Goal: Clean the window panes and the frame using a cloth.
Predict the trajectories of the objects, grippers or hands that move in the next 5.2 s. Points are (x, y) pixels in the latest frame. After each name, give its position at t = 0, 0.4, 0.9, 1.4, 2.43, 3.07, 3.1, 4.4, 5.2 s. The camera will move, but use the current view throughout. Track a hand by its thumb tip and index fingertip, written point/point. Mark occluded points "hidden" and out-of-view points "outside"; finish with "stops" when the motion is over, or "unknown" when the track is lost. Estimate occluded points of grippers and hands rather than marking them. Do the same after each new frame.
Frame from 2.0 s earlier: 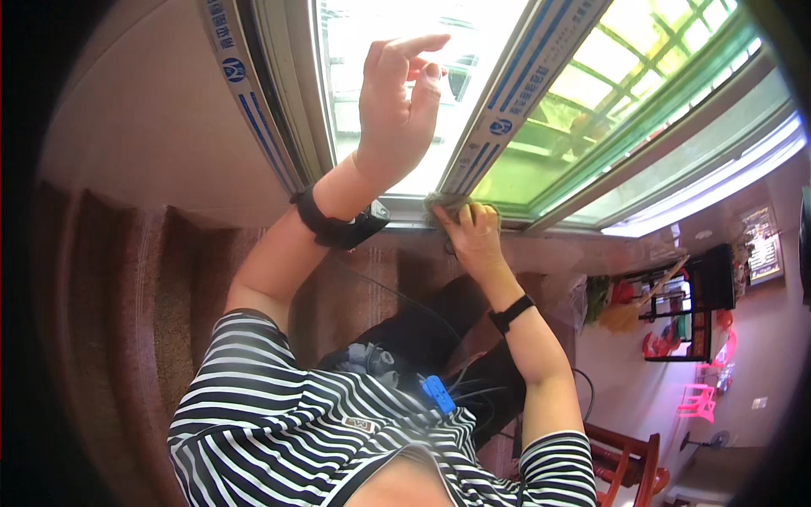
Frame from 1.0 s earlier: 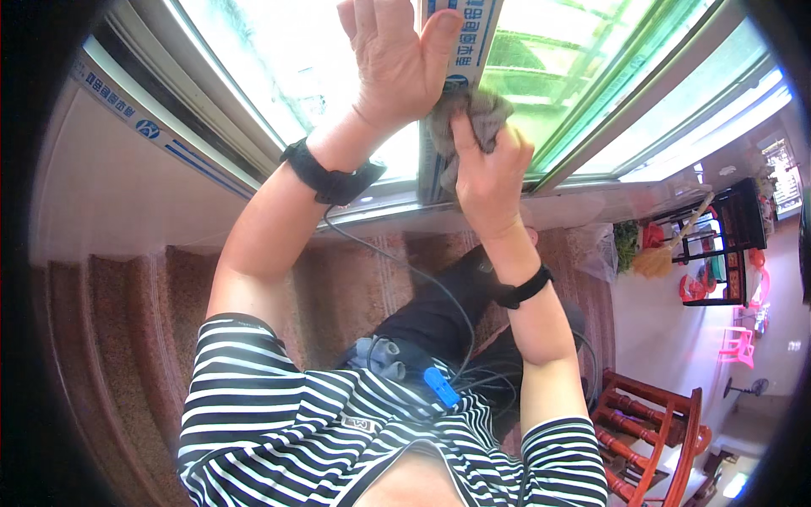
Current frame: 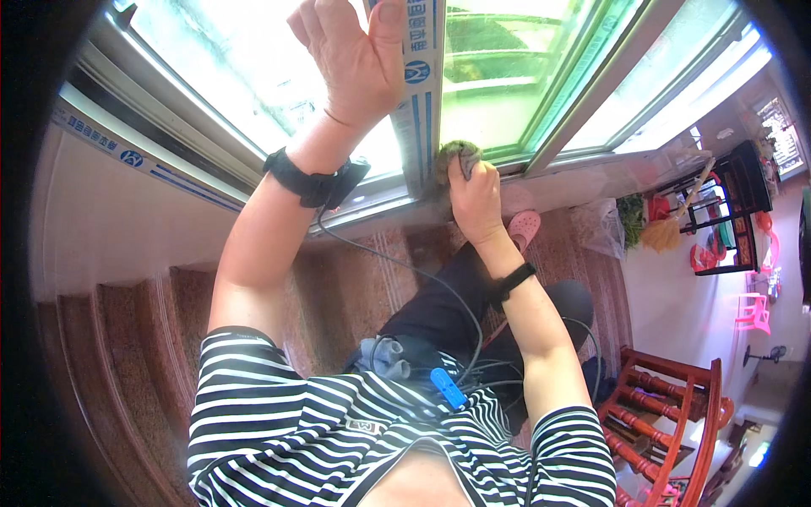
gray cleaning cloth: (456, 161) (491, 156) (490, 149) (458, 138) (476, 156) (474, 144) (476, 145) (472, 153) (477, 144)
left hand: (392, 4)/outside (398, 5)/outside (397, 6)/outside (388, 10)/outside (405, 15)/outside (400, 13)/outside (401, 13)/outside (397, 5)/outside (395, 7)/outside
right hand: (457, 180)/(449, 154) (490, 166)/(486, 143) (481, 164)/(480, 141) (448, 167)/(456, 133) (476, 180)/(478, 149) (475, 173)/(479, 139) (476, 172)/(480, 138) (475, 175)/(475, 145) (474, 165)/(482, 129)

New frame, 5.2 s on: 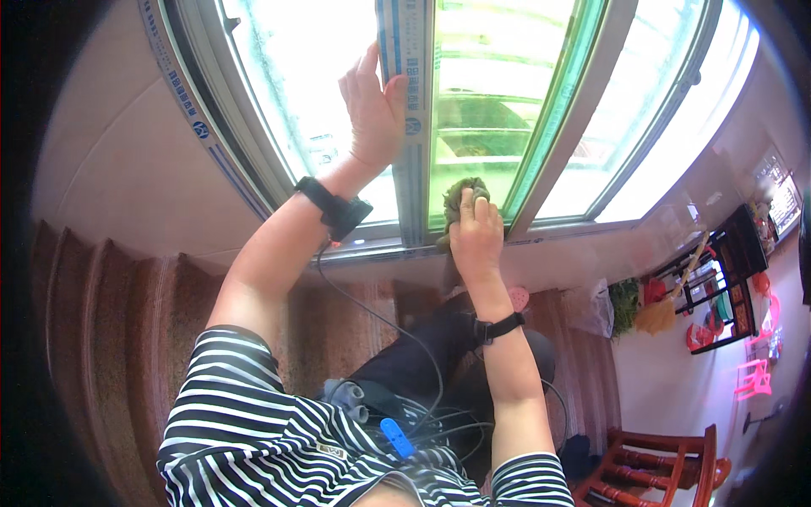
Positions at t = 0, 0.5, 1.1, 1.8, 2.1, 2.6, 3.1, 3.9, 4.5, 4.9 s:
gray cleaning cloth: (464, 200) (455, 170) (451, 165) (445, 152) (459, 163) (510, 114) (491, 227) (483, 188) (529, 4) (461, 207)
right hand: (460, 219)/(468, 187) (457, 195)/(463, 158) (454, 190)/(451, 151) (451, 175)/(448, 137) (466, 183)/(460, 146) (502, 98)/(543, 74) (490, 222)/(512, 204) (488, 168)/(527, 138) outside (456, 207)/(489, 185)

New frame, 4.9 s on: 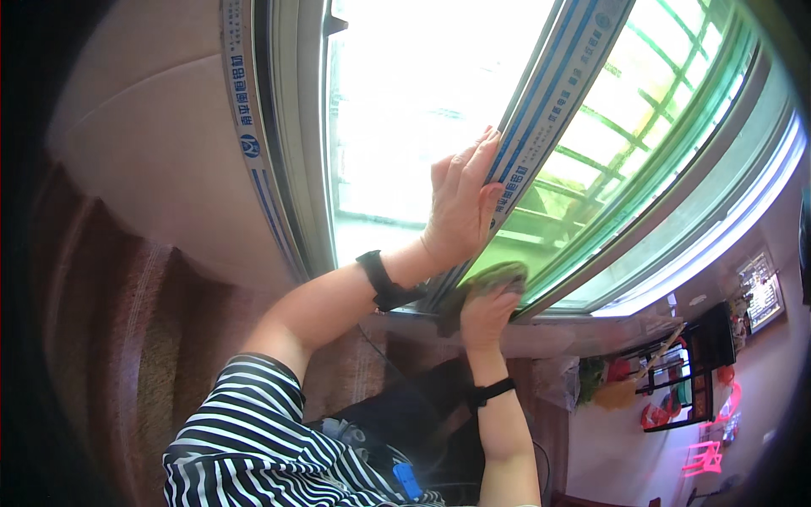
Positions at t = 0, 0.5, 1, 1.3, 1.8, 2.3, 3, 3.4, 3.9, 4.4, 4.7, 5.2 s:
gray cleaning cloth: (485, 285) (472, 311) (486, 315) (455, 307) (496, 310) (463, 326) (450, 324) (483, 310) (458, 295) (503, 260) (493, 279) (488, 307)
left hand: (498, 185)/(491, 136) (464, 245)/(475, 200) (418, 290)/(430, 253) (444, 284)/(445, 244) (399, 306)/(400, 271) (425, 299)/(423, 258) (447, 271)/(433, 252) (445, 271)/(431, 247) (441, 275)/(433, 246) (437, 275)/(430, 249) (433, 272)/(425, 244) (432, 272)/(424, 246)
right hand: (479, 283)/(518, 272) (473, 323)/(478, 301) (479, 322)/(493, 306) (452, 326)/(454, 306) (487, 319)/(500, 307) (477, 322)/(486, 305) (464, 321)/(467, 306) (472, 314)/(497, 296) (462, 310)/(462, 291) (502, 270)/(519, 242) (481, 295)/(489, 271) (472, 318)/(494, 306)

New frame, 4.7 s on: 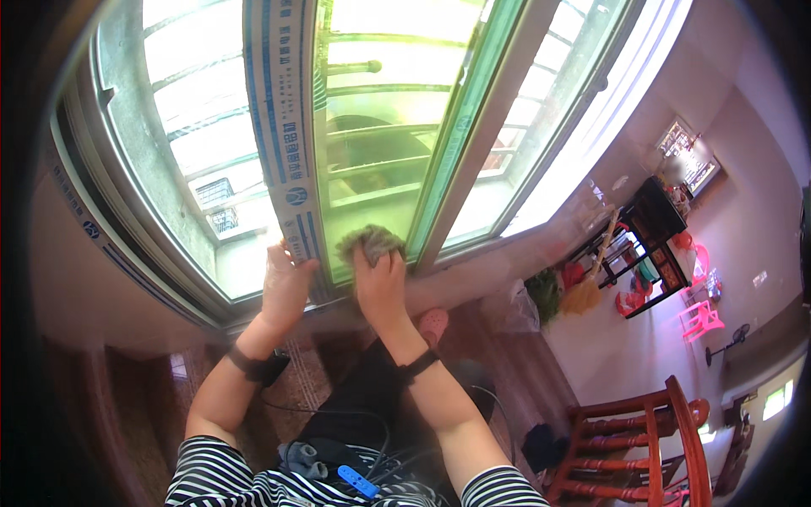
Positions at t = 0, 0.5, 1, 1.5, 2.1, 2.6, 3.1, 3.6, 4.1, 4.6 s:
gray cleaning cloth: (369, 247) (389, 275) (382, 294) (347, 317) (321, 314) (309, 310) (292, 327) (247, 325) (271, 321) (300, 311)
left hand: (310, 265)/(290, 242) (310, 266)/(292, 244) (312, 253)/(293, 242) (311, 258)/(290, 246) (313, 259)/(292, 240) (260, 340)/(254, 320) (244, 349)/(236, 332) (227, 343)/(220, 327) (223, 343)/(214, 326) (243, 320)/(235, 297)
right hand: (365, 268)/(360, 241) (378, 292)/(394, 271) (388, 283)/(406, 257) (359, 303)/(366, 274) (322, 336)/(316, 307) (317, 331)/(307, 306) (302, 328)/(298, 316) (256, 339)/(253, 330) (282, 336)/(279, 323) (310, 330)/(300, 311)

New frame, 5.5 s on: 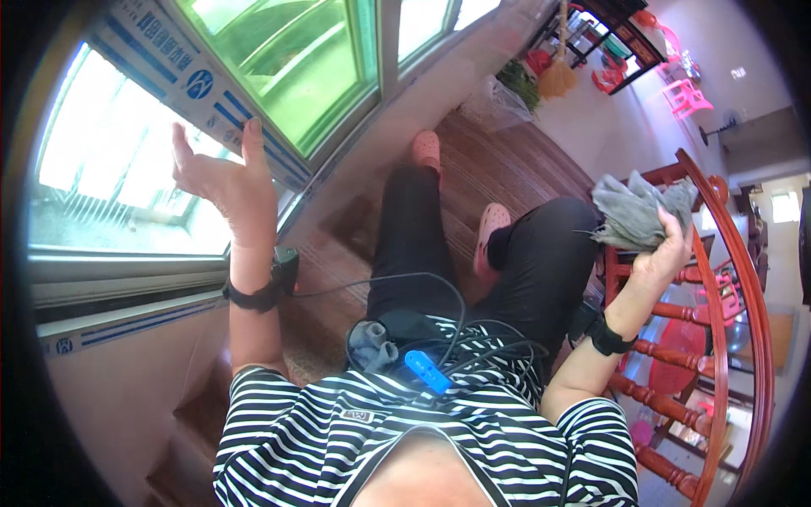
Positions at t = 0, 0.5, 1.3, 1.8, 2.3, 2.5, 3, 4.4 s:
gray cleaning cloth: (637, 212) (636, 239) (600, 232) (611, 215) (647, 185) (656, 178) (657, 184) (625, 128)
left hand: (260, 123)/(179, 128) (333, 110)/(256, 95) (606, 255)/(597, 206) (619, 234)/(607, 191) (658, 197)/(643, 172) (668, 187)/(655, 167) (668, 190)/(656, 174) (643, 137)/(636, 122)
right hand: (664, 210)/(679, 195) (645, 236)/(659, 209) (723, 278)/(725, 273) (721, 331)/(723, 339) (715, 336)/(717, 348) (713, 337)/(721, 341) (713, 335)/(718, 351) (742, 307)/(740, 310)

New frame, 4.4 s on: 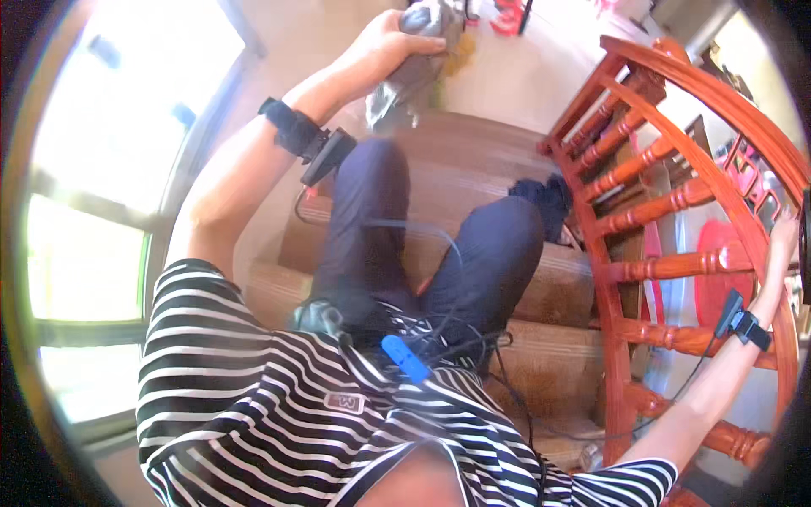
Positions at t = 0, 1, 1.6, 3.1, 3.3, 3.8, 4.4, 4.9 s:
gray cleaning cloth: (416, 57) (169, 94) (182, 167) (265, 175) (286, 116) (298, 77) (271, 129) (295, 86)
left hand: (446, 47)/(436, 34) (163, 114)/(154, 87) (177, 188)/(176, 165) (239, 209)/(227, 189) (219, 251)/(209, 239) (222, 263)/(213, 251) (235, 227)/(228, 215) (241, 217)/(229, 202)

